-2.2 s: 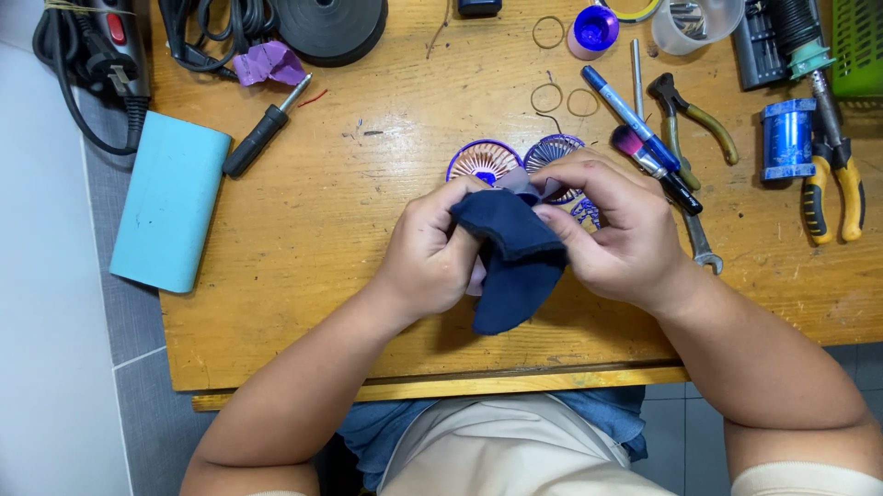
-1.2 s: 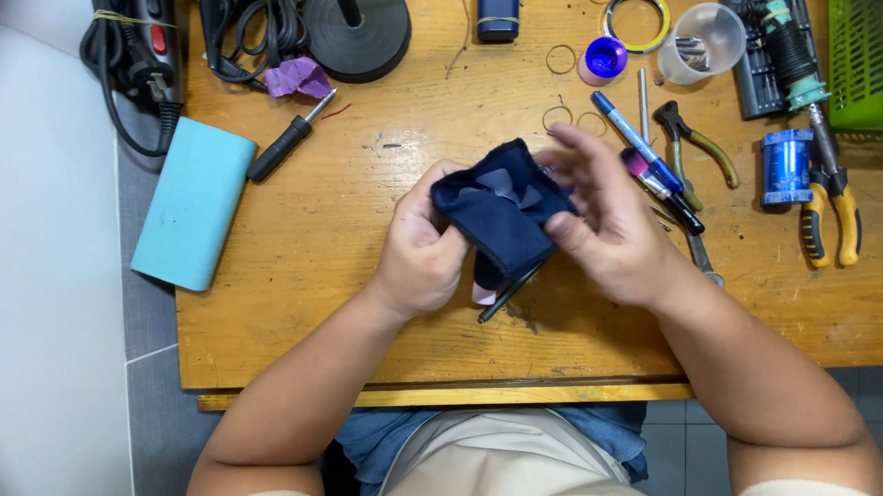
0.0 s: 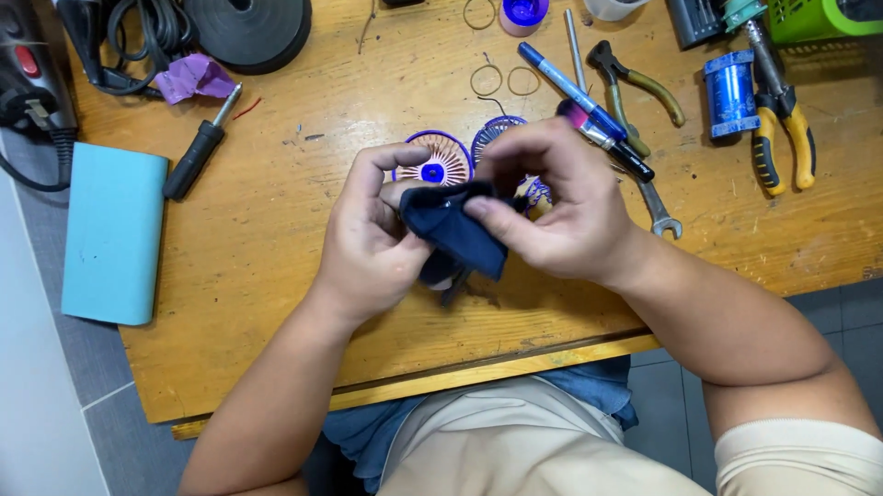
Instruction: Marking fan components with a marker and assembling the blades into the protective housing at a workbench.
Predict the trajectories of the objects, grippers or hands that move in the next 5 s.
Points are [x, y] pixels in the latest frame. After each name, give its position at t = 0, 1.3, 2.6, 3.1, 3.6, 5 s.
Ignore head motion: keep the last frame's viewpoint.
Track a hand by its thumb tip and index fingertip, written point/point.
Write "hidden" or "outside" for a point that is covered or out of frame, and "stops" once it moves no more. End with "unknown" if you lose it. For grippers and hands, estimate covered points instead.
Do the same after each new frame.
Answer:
dark navy cloth: [455, 231] [461, 238] [254, 196] stops
translucent fan blade with blue hub: hidden [498, 165] [425, 155] [445, 174] [431, 168] [432, 174]
blue marker pen: [570, 90] [570, 90] [570, 90] [576, 86] [619, 32] [590, 141]
left hand: [430, 217]/[433, 172] [416, 233]/[427, 226] [431, 195]/[396, 117] [444, 205]/[410, 134] [439, 203]/[403, 129] [437, 193]/[415, 125]
right hand: [475, 201]/[491, 158] [526, 149]/[517, 141] unknown

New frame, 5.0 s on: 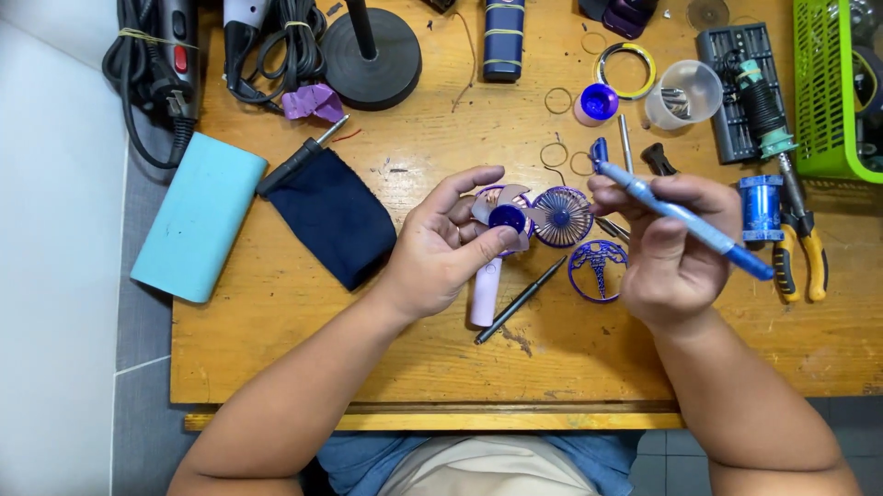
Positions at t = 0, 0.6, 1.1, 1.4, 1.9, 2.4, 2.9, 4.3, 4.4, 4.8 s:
translucent fan blade with blue hub: [506, 220] [513, 240] [507, 238] [500, 232] stops
blue marker pen: [683, 220] [671, 257] [666, 247] [652, 238] [644, 257] [644, 252] [643, 255] [626, 258] stops
left hand: [509, 237]/[500, 178] [517, 255]/[507, 203] [511, 251]/[501, 201] [506, 243]/[498, 192] [511, 247]/[495, 195] stops
right hand: [655, 220]/[664, 190] [621, 262]/[629, 238] [618, 261]/[626, 243] [607, 260]/[607, 238] [598, 263]/[602, 249] [601, 268]/[609, 246] [601, 270]/[606, 248] [583, 272]/[590, 247] stops

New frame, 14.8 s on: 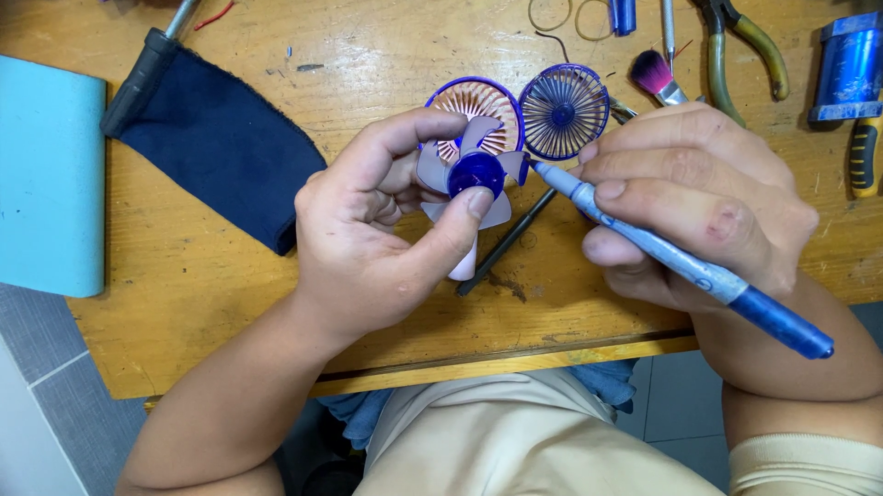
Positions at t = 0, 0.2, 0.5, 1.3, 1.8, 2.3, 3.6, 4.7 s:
right hand: [596, 246]/[608, 196] [592, 247]/[604, 197] [586, 249]/[593, 195] [591, 251]/[601, 193] [588, 251]/[598, 194] [583, 252]/[589, 197] [588, 253]/[588, 202] [582, 256]/[588, 204]

